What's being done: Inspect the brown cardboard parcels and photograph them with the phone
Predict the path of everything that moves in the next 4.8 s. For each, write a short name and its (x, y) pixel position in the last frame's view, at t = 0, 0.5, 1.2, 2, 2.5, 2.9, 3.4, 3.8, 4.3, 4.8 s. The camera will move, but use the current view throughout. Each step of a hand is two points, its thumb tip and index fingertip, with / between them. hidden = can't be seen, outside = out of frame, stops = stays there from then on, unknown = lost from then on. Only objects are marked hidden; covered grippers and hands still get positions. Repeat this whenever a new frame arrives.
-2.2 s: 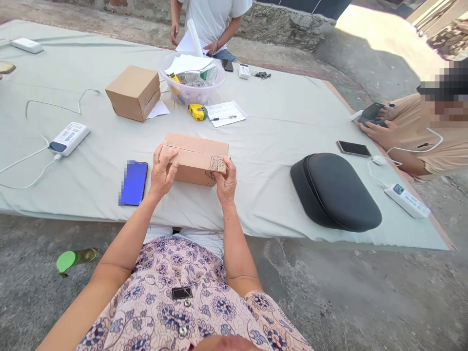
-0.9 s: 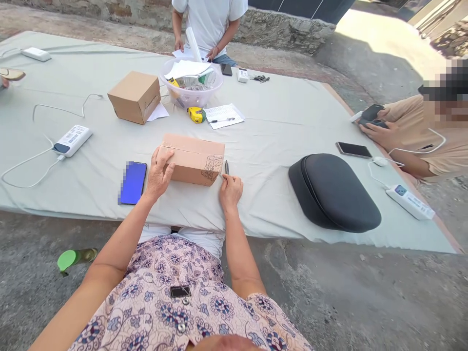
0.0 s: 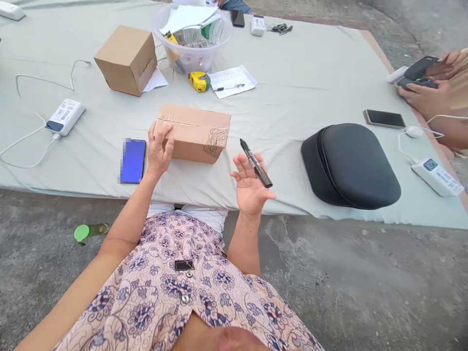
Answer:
black marker pen: (256, 163) (222, 176) (224, 184) (234, 148) (232, 156) stops
smartphone with blue screen: (133, 161) (133, 161) (133, 161) (134, 161) (137, 164) (139, 166) (159, 155) (208, 162) (208, 163) (179, 163)
left hand: (172, 140)/(171, 127) (172, 140)/(171, 126) (173, 141)/(171, 127) (130, 161)/(125, 160) unknown
right hand: (267, 186)/(251, 153) (215, 179)/(214, 177) (226, 180)/(222, 180) (218, 166)/(229, 156) (234, 163)/(240, 156) (245, 165)/(248, 159) (226, 177)/(217, 173) (206, 196)/(208, 184) (203, 195)/(209, 186) (216, 177)/(218, 170)

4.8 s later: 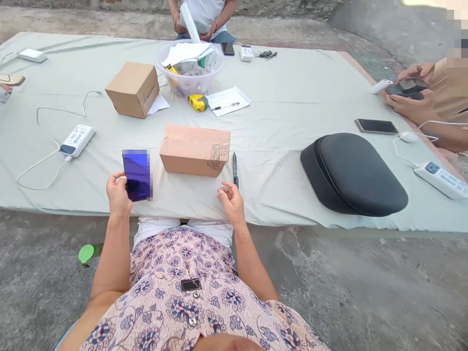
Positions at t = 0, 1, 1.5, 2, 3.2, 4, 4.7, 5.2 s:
flat cardboard box with black corner print: (195, 150) (198, 151) (196, 153) (189, 147) (187, 163) (191, 161) (204, 157) (200, 157)
smartphone with blue screen: (182, 178) (137, 180) stops
right hand: (220, 190)/(221, 184) (216, 184)/(221, 173) (226, 175)/(244, 161) (207, 137)/(228, 112) (210, 148)/(213, 138) (204, 187)/(210, 168) (218, 182)/(217, 175) (206, 180)/(202, 172)

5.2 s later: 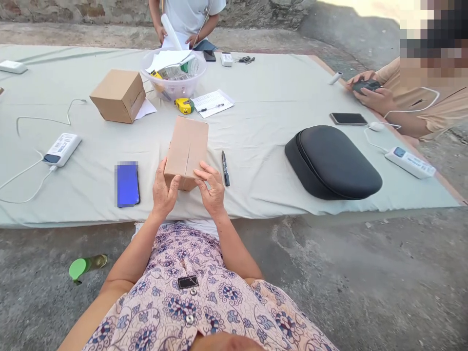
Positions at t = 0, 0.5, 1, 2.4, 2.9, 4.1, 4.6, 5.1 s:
left hand: (178, 176)/(166, 157) (167, 177)/(158, 162) (175, 180)/(157, 161) (167, 173)/(160, 163) (182, 181)/(175, 166) (169, 173)/(168, 166) (169, 172)/(165, 164) (159, 171)/(164, 164)
right hand: (198, 178)/(193, 171) (201, 179)/(206, 160) (202, 183)/(211, 160) (193, 184)/(198, 169) (199, 183)/(205, 168) (193, 183)/(188, 178) (188, 188)/(194, 172) (200, 183)/(201, 173)

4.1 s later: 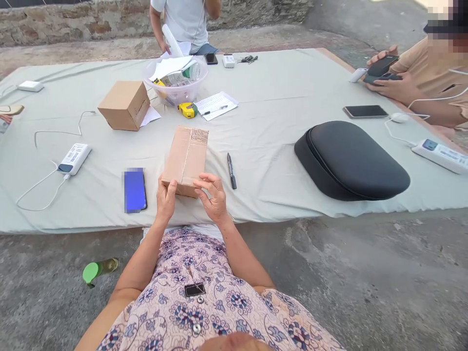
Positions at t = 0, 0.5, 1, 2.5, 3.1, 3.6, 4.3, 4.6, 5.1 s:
flat cardboard box with black corner print: (186, 160) (186, 159) (186, 159) (187, 163) (194, 179) (196, 176) (193, 170) stops
left hand: (174, 179)/(173, 172) (174, 178)/(170, 170) (164, 177)/(170, 169) (173, 178)/(167, 177) (166, 184)/(170, 184) (160, 169)/(158, 165) (188, 184)/(180, 170) (184, 183)/(178, 169) (176, 182)/(173, 169)
right hand: (198, 188)/(193, 183) (194, 193)/(200, 177) (205, 187)/(206, 177) (205, 190)/(203, 186) (201, 200)/(218, 169) (219, 180)/(227, 170) (219, 181)/(225, 173) (221, 185)/(225, 176) (223, 184)/(223, 176)

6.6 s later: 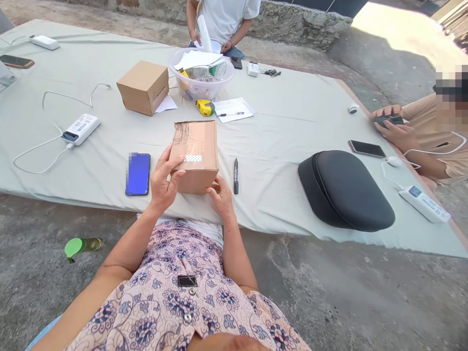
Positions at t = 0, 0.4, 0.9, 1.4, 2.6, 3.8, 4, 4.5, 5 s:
flat cardboard box with black corner print: (195, 157) (201, 156) (202, 165) (208, 164) (208, 170) (204, 177) (203, 176) (203, 171) (209, 171)
left hand: (182, 172)/(184, 158) (167, 164)/(170, 158) (176, 165)/(171, 169) (177, 182)/(175, 159) (187, 177)/(177, 163) (186, 161)/(184, 155) (183, 162)/(183, 149) (186, 170)/(182, 151) (189, 172)/(185, 154)
right hand: (206, 186)/(208, 172) (228, 182)/(228, 173) (222, 184)/(224, 177) (241, 166)/(245, 155) (239, 172)/(244, 175) (212, 167)/(216, 171) (215, 162)/(215, 170) (195, 155)/(207, 159) (179, 154)/(193, 158)

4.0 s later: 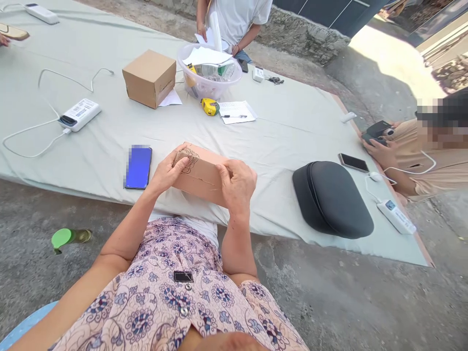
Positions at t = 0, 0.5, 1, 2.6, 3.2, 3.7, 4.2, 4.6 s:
flat cardboard box with black corner print: (206, 175) (206, 169) (212, 170) (215, 165) stops
black marker pen: hidden hidden hidden hidden (242, 180) (215, 181) (224, 185) (246, 186)
left hand: (188, 158)/(187, 146) (190, 167)/(186, 147) (192, 169)/(188, 150) (193, 165)/(185, 148) (193, 171)/(188, 151) stops
right hand: (219, 162)/(219, 170) (200, 153)/(210, 158) (184, 150)/(197, 155) (235, 186)/(233, 186) (245, 182)/(244, 173) (218, 173)/(215, 175) (233, 181)/(229, 181) (240, 183)/(246, 176)

